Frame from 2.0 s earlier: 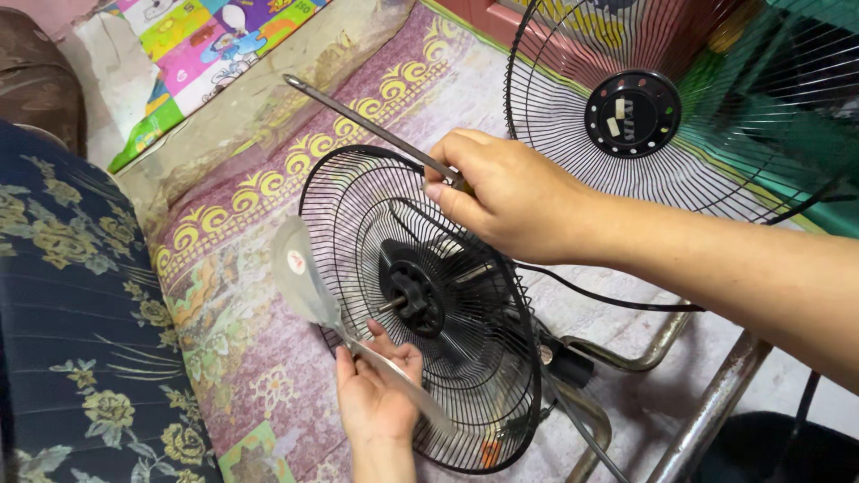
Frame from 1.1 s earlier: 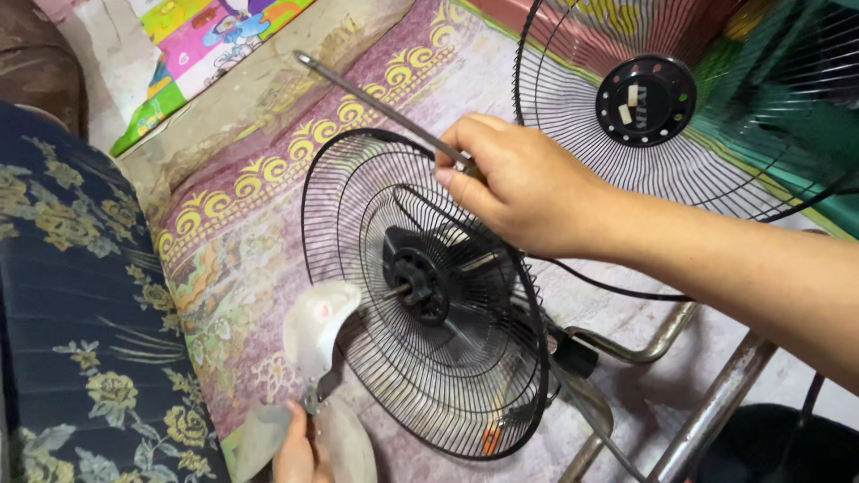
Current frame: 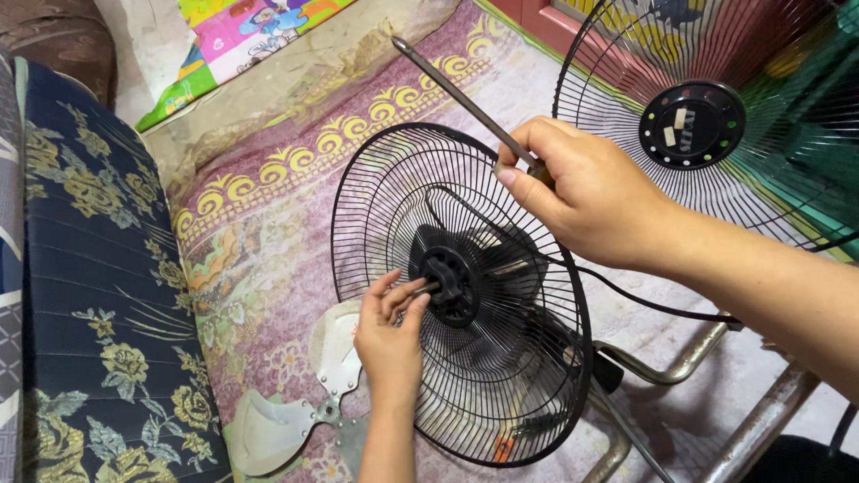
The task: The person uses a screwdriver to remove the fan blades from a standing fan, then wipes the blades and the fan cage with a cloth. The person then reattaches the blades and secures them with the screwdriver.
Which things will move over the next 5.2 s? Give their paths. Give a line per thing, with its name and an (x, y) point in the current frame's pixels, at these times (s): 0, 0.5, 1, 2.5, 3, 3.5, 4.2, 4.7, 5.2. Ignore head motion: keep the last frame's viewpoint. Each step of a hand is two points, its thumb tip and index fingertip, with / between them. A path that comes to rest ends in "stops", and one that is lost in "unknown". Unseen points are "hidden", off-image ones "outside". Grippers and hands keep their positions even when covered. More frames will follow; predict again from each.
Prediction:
long screwdriver with yellow handle: (499, 133) (502, 128) (504, 131) (443, 230) (437, 258) (467, 265) (477, 251) (598, 152) (573, 168)
silver three-blade fan propeller: (329, 411) (329, 411) (329, 411) (303, 364) (396, 286) (405, 278) (410, 285) (418, 278) (419, 280)
black fan with rear cage and metal stand: (459, 283) (457, 281) (458, 284) (427, 309) (420, 313) (435, 299) (471, 275) (481, 265) (481, 264)
left hand: (425, 300)/(400, 275) (419, 300)/(401, 285) (416, 298)/(409, 282) (309, 369)/(330, 368) (402, 282)/(427, 290) (415, 271)/(435, 275) (438, 266)/(466, 272) (423, 267)/(453, 265) (423, 274)/(446, 262)
right hand: (502, 180)/(511, 164) (504, 176)/(513, 160) (505, 178)/(514, 161) (465, 266)/(470, 245) (445, 303)/(456, 287) (453, 304)/(466, 309) (465, 284)/(480, 275) (558, 183)/(567, 185) (557, 214)/(573, 217)

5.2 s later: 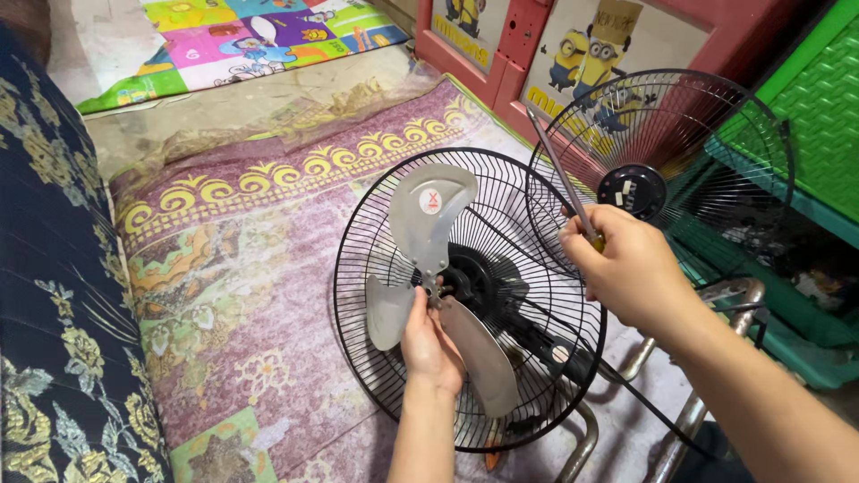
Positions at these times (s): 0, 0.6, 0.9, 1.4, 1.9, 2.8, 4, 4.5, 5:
long screwdriver with yellow handle: (576, 204) (564, 211) (460, 135) (421, 153) (589, 154) (625, 305) (389, 282) (378, 231) (423, 314)
silver three-blade fan propeller: (432, 284) (419, 286) (420, 281) (415, 281) (412, 278) (411, 314) (414, 362) (404, 348) (416, 337)
black fan with rear cage and metal stand: (470, 284) (457, 286) (457, 285) (456, 283) (452, 287) (462, 324) (463, 375) (443, 354) (454, 347)
left hand: (417, 290)/(439, 281) (407, 295)/(428, 285) (411, 289)/(428, 289) (407, 285)/(435, 284) (399, 287)/(429, 289) (397, 309)/(423, 310) (398, 353)/(417, 351) (392, 354)/(413, 350) (405, 342)/(419, 344)
right hand: (564, 234)/(569, 240) (552, 238)/(560, 226) (465, 177)/(474, 173) (452, 175)/(453, 163) (573, 152)/(574, 156) (616, 296)/(596, 306) (415, 307)/(422, 292) (403, 240)/(406, 234) (445, 343)/(448, 330)

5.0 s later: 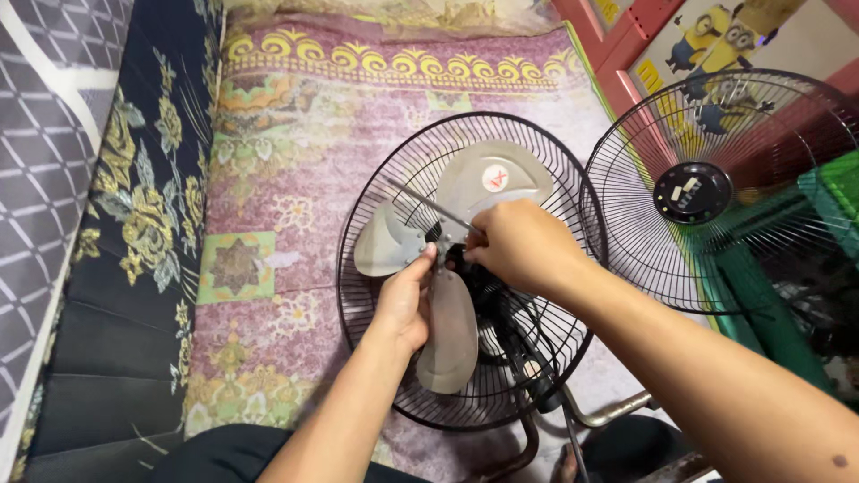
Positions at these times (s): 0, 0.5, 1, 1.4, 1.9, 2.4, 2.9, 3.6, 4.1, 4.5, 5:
long screwdriver with yellow handle: (463, 224) (446, 233) (447, 237) (447, 237) (439, 230) (443, 214) (442, 218) (446, 222) (451, 225) (466, 228) (528, 257)
right hand: (472, 258)/(478, 249) (458, 260)/(464, 252) (458, 262)/(460, 254) (454, 261)/(464, 254) (451, 252)/(472, 243) (454, 248)/(472, 223) (456, 255)/(473, 220) (457, 253)/(476, 225) (466, 247)/(481, 227) (477, 254)/(481, 215) (586, 283)/(543, 249)

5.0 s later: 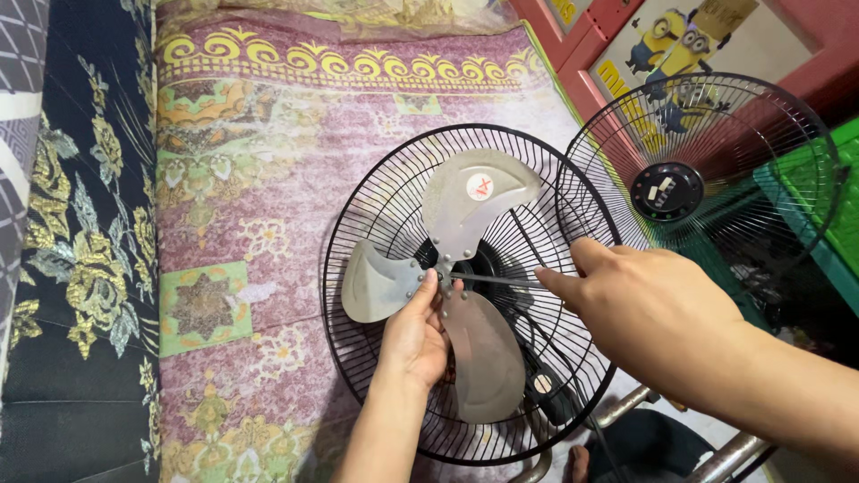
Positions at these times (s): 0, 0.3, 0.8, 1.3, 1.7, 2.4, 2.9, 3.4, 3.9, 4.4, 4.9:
long screwdriver with yellow handle: (534, 283) (540, 290) (537, 291) (536, 289) (536, 289) (538, 289) (539, 289) (536, 283) (544, 282) (541, 298) (539, 316)
right hand: (598, 308)/(547, 273) (590, 313)/(551, 287) (584, 315)/(544, 287) (584, 312)/(548, 285) (584, 313)/(545, 284) (577, 309)/(544, 282) (583, 312)/(543, 283) (583, 305)/(552, 277) (590, 304)/(572, 288) (584, 332)/(546, 275) (580, 352)/(569, 327)

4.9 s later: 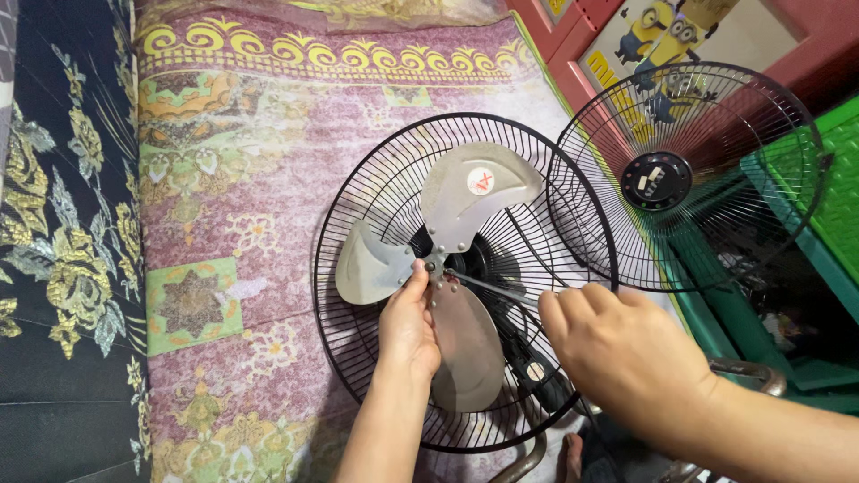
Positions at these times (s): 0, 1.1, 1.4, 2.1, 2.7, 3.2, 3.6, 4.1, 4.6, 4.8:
long screwdriver with yellow handle: (534, 303) (541, 290) (535, 298) (530, 308) (542, 291) (526, 284) (537, 274) stops
right hand: (575, 338)/(564, 314) (585, 319)/(576, 295) (571, 330)/(571, 311) (568, 335)/(561, 323) (553, 313)/(559, 288) (560, 316)/(525, 267) (548, 324)/(541, 260) (587, 305)/(535, 265) (590, 289)/(576, 271) (596, 306)/(547, 259)

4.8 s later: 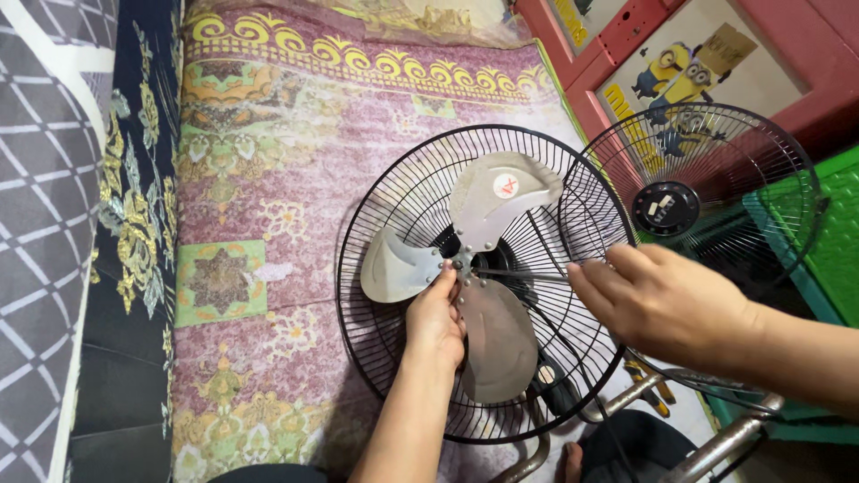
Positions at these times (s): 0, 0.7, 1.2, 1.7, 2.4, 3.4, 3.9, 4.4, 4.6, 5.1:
long screwdriver with yellow handle: (564, 279) (562, 278) (566, 278) (559, 289) (564, 289) (545, 315) (552, 310) (554, 300) (555, 299) (558, 290)
right hand: (616, 313)/(573, 266) (605, 300)/(585, 283) (603, 305)/(592, 288) (621, 330)/(581, 301) (615, 320)/(568, 277) (557, 329)/(563, 330) (594, 351)/(571, 319) (579, 325)/(577, 307) (591, 329)/(579, 305) (579, 310)/(578, 299)

